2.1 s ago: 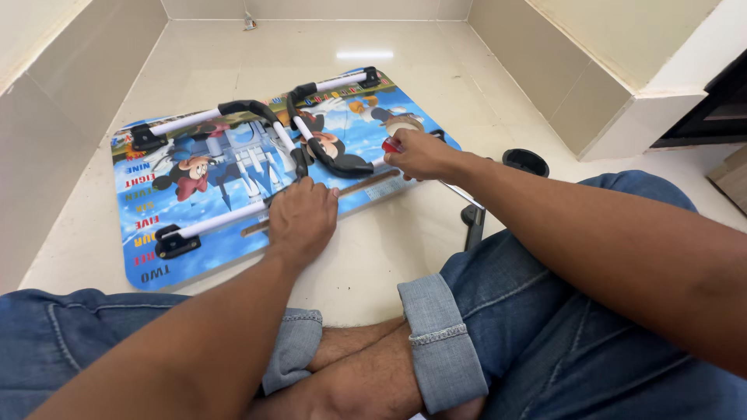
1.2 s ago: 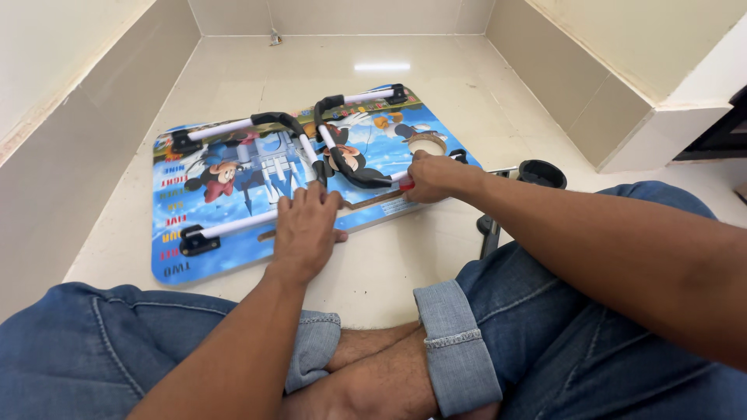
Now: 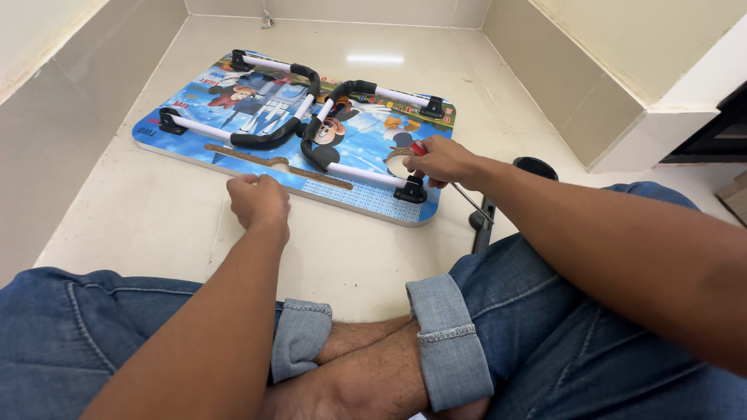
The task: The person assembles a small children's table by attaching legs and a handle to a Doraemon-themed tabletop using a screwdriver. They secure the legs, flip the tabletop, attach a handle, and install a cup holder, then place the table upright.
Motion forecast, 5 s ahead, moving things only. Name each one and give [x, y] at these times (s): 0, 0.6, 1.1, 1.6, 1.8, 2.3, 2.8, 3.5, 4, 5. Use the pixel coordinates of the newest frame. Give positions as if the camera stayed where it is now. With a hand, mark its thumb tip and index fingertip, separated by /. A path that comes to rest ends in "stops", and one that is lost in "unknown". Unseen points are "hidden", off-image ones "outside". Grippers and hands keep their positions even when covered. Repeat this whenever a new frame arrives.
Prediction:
blue cartoon folding table: [306, 126] [297, 144] [317, 136] [321, 137] [319, 139] [336, 137] stops
red-handled screwdriver: [446, 177] [400, 224] [397, 209] [395, 152] [381, 143] [354, 164] [360, 165] [357, 173] stops
left hand: [270, 183]/[258, 183] [241, 170]/[220, 170] [320, 187]/[272, 169] [312, 196]/[283, 172] [309, 196]/[277, 170] [337, 194]/[298, 165] [331, 192]/[297, 168] [345, 178]/[353, 170] [376, 154]/[352, 128] [377, 136]/[365, 123]
right hand: [407, 164]/[415, 170] [354, 209]/[365, 218] [352, 180]/[357, 192] [370, 134]/[379, 142] [360, 128]/[364, 119] [339, 156]/[339, 139] [345, 153]/[343, 137] [344, 156]/[342, 140] [340, 163]/[334, 143] [351, 138]/[337, 132]

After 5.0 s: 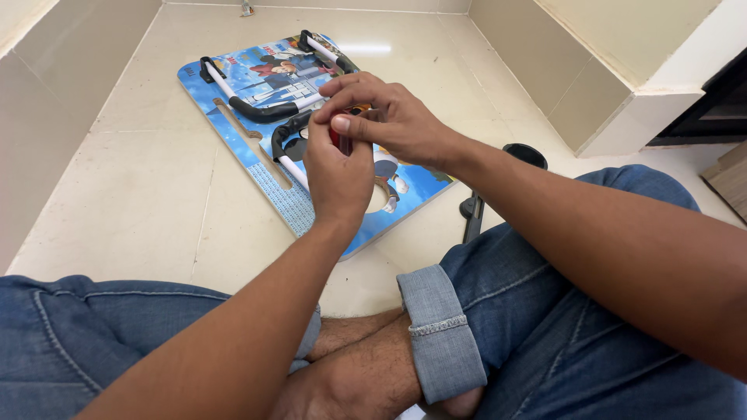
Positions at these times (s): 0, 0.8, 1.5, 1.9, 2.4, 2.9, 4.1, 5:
red-handled screwdriver: [340, 157] [337, 161] [348, 155] [348, 154] [354, 166] [357, 164] [360, 176] [344, 167]
left hand: [363, 123]/[350, 110] [361, 123]/[365, 133] [371, 120]/[373, 123] [373, 114]/[372, 126] [377, 132]/[372, 135] [386, 152]/[376, 151] [396, 146]/[393, 157] [365, 135]/[371, 134]
right hand: [335, 125]/[319, 119] [338, 123]/[323, 113] [356, 113]/[337, 114] [357, 106]/[339, 108] [361, 104]/[339, 112] [356, 116]/[340, 122] [360, 135]/[326, 134] [340, 105]/[302, 133]

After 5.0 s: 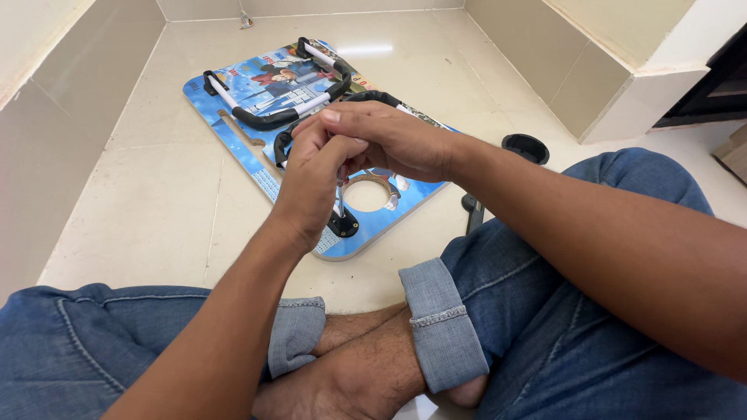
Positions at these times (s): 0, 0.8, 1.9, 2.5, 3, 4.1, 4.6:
red-handled screwdriver: [340, 167] [331, 179] [332, 179] [324, 185] [296, 167] [318, 167] [315, 162]
left hand: [358, 135]/[364, 133] [348, 149]/[351, 146] [303, 137]/[337, 156] [288, 113]/[322, 172] [245, 98]/[297, 131] [321, 95]/[319, 149] [293, 94]/[317, 127]
right hand: [330, 107]/[297, 137] [321, 131]/[298, 151] [315, 131]/[306, 159] [323, 125]/[324, 165] [332, 105]/[310, 139] [339, 106]/[325, 145] [338, 111]/[321, 139]

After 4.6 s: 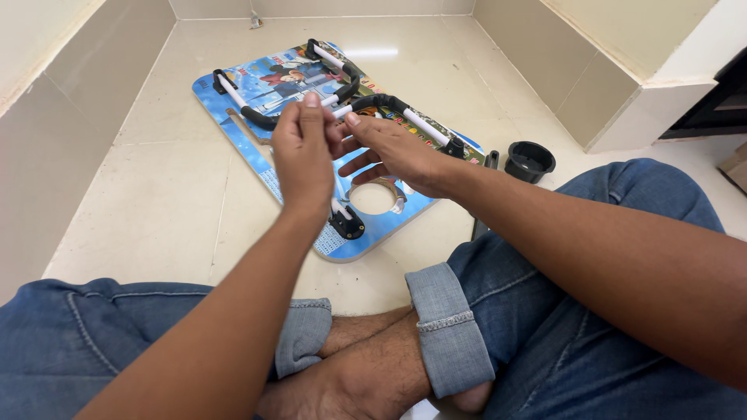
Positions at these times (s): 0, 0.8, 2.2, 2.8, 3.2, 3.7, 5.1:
blue cartoon folding table: [324, 132] [328, 130] [267, 151] stops
red-handled screwdriver: [328, 163] [326, 165] [336, 146] [345, 150] [357, 149] [354, 151] [351, 158]
left hand: [309, 95]/[331, 128] [350, 144]/[349, 174] [353, 137]/[343, 127] [366, 148]/[353, 125] [365, 146]/[356, 121] [363, 144]/[348, 135] [383, 126]/[371, 159]
right hand: [352, 113]/[334, 141] [433, 120]/[438, 111] [366, 131]/[356, 130] [361, 100]/[349, 100] [351, 116]/[339, 104] [344, 119]/[359, 109] [396, 74]/[378, 99]

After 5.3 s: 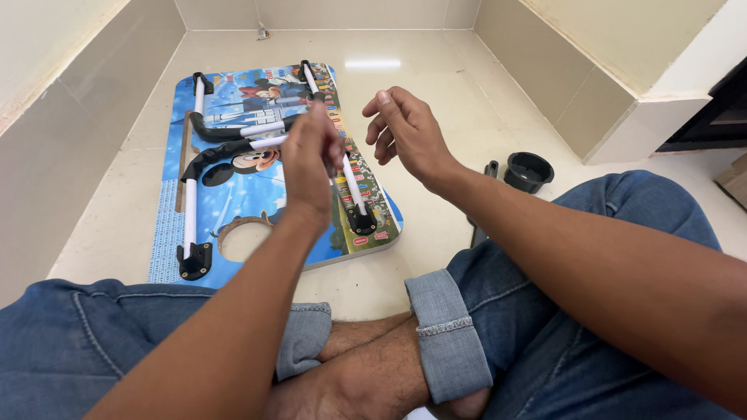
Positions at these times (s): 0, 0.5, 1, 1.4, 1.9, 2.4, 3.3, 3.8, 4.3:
red-handled screwdriver: [333, 157] [348, 171] [349, 170] [349, 171] [357, 170] [344, 174] [352, 170] [367, 179] [347, 172]
left hand: [318, 105]/[332, 137] [336, 120]/[363, 152] [354, 127]/[344, 135] [362, 131]/[342, 135] [379, 135]/[356, 137] [320, 122]/[352, 127] [341, 115]/[345, 125] [372, 116]/[365, 168] [332, 104]/[348, 146]
right hand: [383, 92]/[369, 117] [378, 101]/[368, 125] [376, 102]/[366, 126] [376, 102]/[365, 124] [373, 102]/[363, 128] [373, 102]/[362, 125] [370, 103]/[360, 126] [370, 106]/[360, 130] [375, 161]/[380, 164]

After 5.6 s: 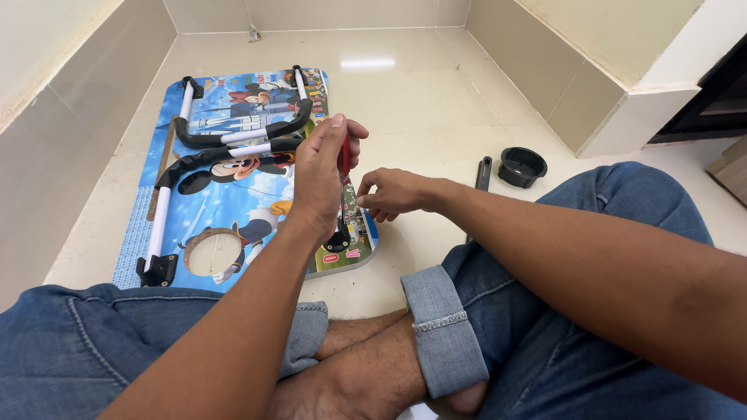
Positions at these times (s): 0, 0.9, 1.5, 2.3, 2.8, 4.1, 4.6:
red-handled screwdriver: [343, 169] [340, 172] [349, 171] [358, 175] [358, 162] [353, 186] [346, 189]
left hand: [338, 119]/[363, 139] [321, 118]/[347, 153] [360, 117]/[370, 124] [380, 113]/[366, 155] [362, 93]/[366, 147] [367, 146]/[376, 142] [372, 159]/[359, 156]
right hand: [360, 200]/[363, 203] [357, 181]/[358, 184] [353, 184]/[351, 187] [354, 193]/[350, 195] [352, 202]/[347, 210] [356, 215]/[354, 217] [357, 220]/[352, 220]

